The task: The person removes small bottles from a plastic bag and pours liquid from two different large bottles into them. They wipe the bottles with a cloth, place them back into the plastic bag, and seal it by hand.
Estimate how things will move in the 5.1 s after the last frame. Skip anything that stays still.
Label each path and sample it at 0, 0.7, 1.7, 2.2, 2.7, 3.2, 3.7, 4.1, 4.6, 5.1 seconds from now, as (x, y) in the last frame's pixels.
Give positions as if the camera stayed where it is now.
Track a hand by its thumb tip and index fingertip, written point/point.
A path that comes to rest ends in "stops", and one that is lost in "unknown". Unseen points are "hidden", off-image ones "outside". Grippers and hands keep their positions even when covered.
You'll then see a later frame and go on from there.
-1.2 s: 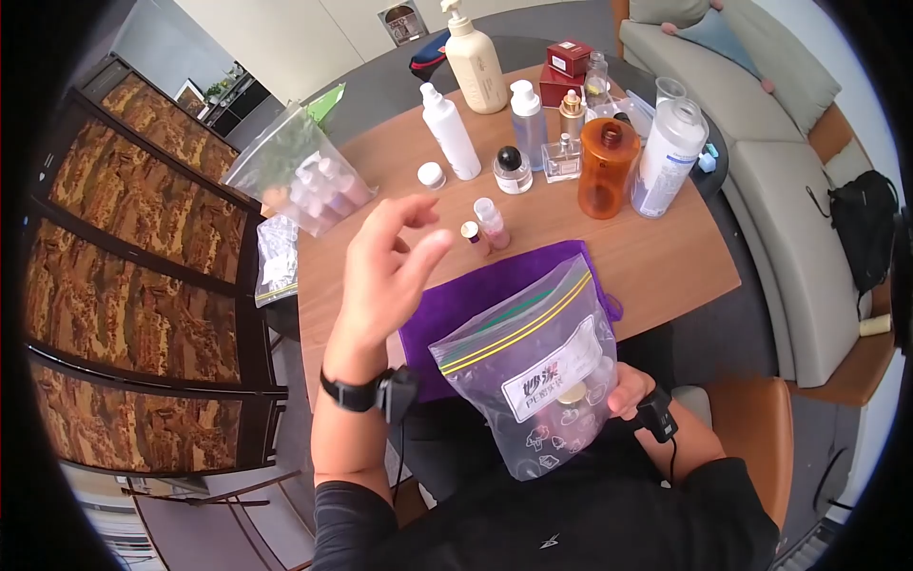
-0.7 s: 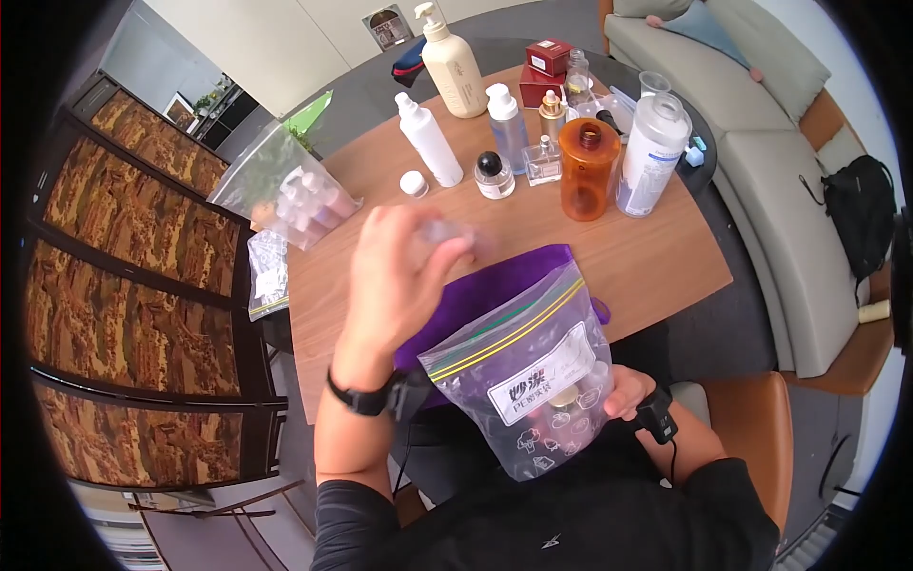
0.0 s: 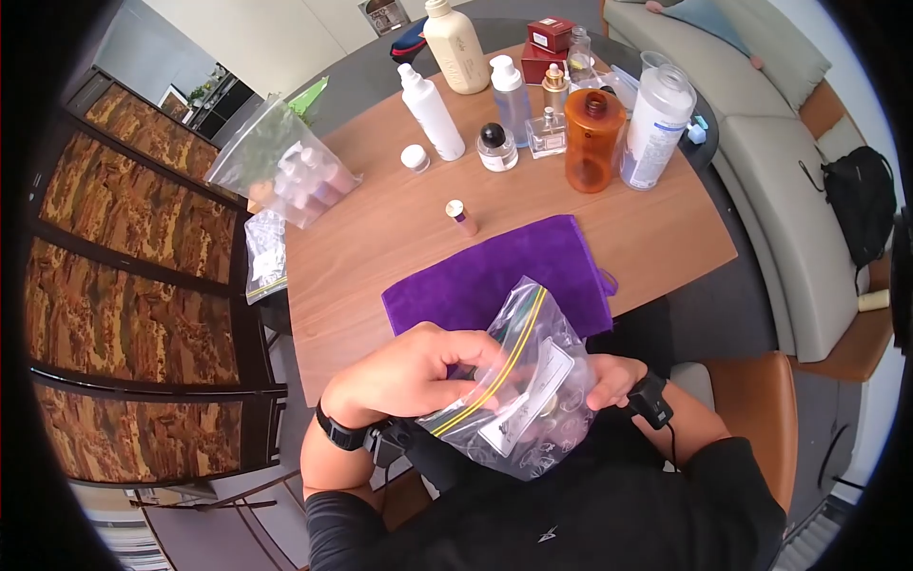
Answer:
clear zip bag with yellow and green seal: (522, 385) (541, 381) (535, 365) (541, 361) (543, 370) (544, 375) (543, 380) (534, 364) (499, 317) (463, 271)
small vial with gold cap: (461, 217) (461, 217) (461, 217) (433, 240) (481, 381) hidden hidden hidden hidden hidden
left hand: (491, 403)/(506, 374) (517, 429)/(535, 398) (435, 257)/(427, 220) (438, 243)/(433, 217) (477, 390)/(483, 360) (500, 412)/(508, 363) (483, 416)/(489, 389) (471, 412)/(458, 397) (423, 381)/(405, 361) (386, 301)/(355, 279)
right hand: (589, 404)/(527, 384) (609, 386)/(533, 382) (621, 376)/(541, 377) (627, 373)/(556, 371) (612, 383)/(542, 381) (619, 380)/(538, 373) (612, 383)/(545, 379) (608, 384)/(538, 374) (567, 372)/(504, 313) (518, 309)/(488, 256)

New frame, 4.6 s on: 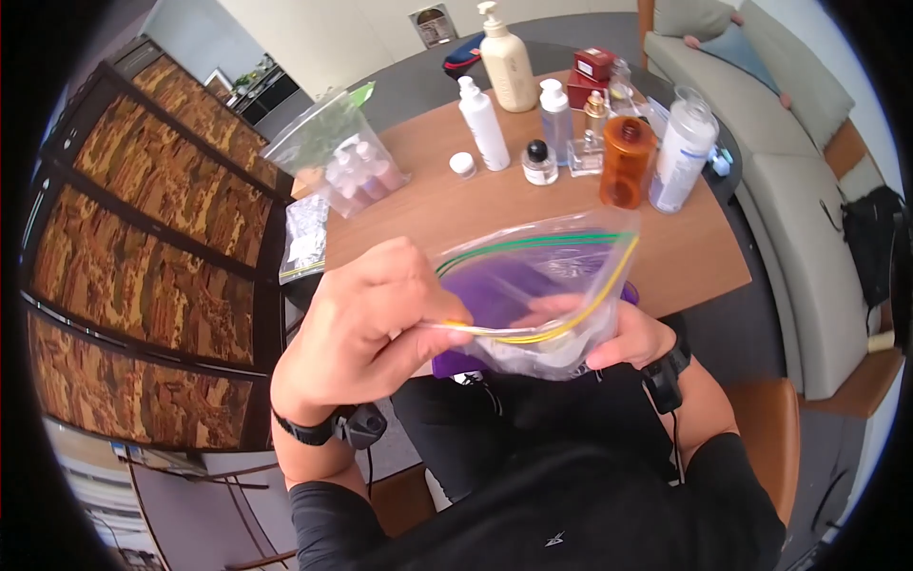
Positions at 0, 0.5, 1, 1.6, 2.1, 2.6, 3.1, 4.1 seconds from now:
clear zip bag with yellow and green seal: (535, 303) (504, 264) (526, 261) (506, 265) (502, 271) (557, 277) (527, 281) (498, 287)
left hand: (468, 341)/(455, 321) (434, 279)/(411, 254) (496, 319)/(478, 285) (459, 318)/(405, 232) (443, 269)/(411, 224) (548, 248)/(532, 243) (502, 265)/(491, 259) (415, 288)/(408, 275)
right hand: (588, 366)/(534, 309) (548, 308)/(524, 259) (548, 307)/(536, 249) (566, 276)/(559, 221) (574, 238)/(570, 228) (574, 242)/(574, 236) (573, 242)/(574, 239) (584, 244)/(585, 242)

